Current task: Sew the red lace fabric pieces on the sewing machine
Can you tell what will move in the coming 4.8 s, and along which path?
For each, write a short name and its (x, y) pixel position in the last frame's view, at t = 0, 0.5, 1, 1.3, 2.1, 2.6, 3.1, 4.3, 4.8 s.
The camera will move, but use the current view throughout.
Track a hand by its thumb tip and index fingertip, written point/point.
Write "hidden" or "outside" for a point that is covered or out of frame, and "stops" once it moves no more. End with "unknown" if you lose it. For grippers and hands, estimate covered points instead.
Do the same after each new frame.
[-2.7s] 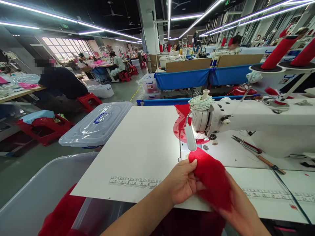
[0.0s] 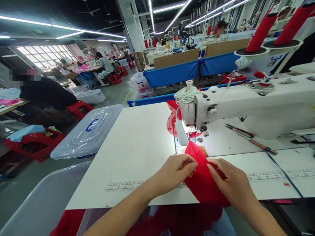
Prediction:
red lace fabric piece: (203, 176) (208, 177) (204, 179) (209, 177) (205, 177) (203, 174) (204, 172) stops
left hand: (197, 166)/(196, 174) (200, 157)/(194, 165) (204, 165)/(193, 158) (194, 161)/(190, 148) (186, 160)/(189, 165) (185, 148)/(187, 150) (194, 159)/(190, 146) stops
right hand: (210, 166)/(205, 164) (219, 180)/(222, 185) (211, 182)/(221, 198) (230, 171)/(230, 169) (198, 157)/(192, 158) (200, 156)/(193, 155) (199, 152)/(193, 148) stops

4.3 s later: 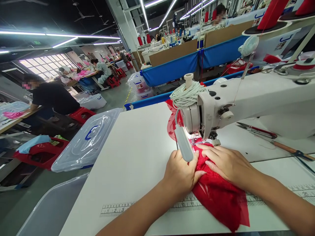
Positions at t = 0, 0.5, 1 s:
left hand: (205, 171)/(198, 152) (207, 173)/(197, 151) (211, 184)/(198, 155)

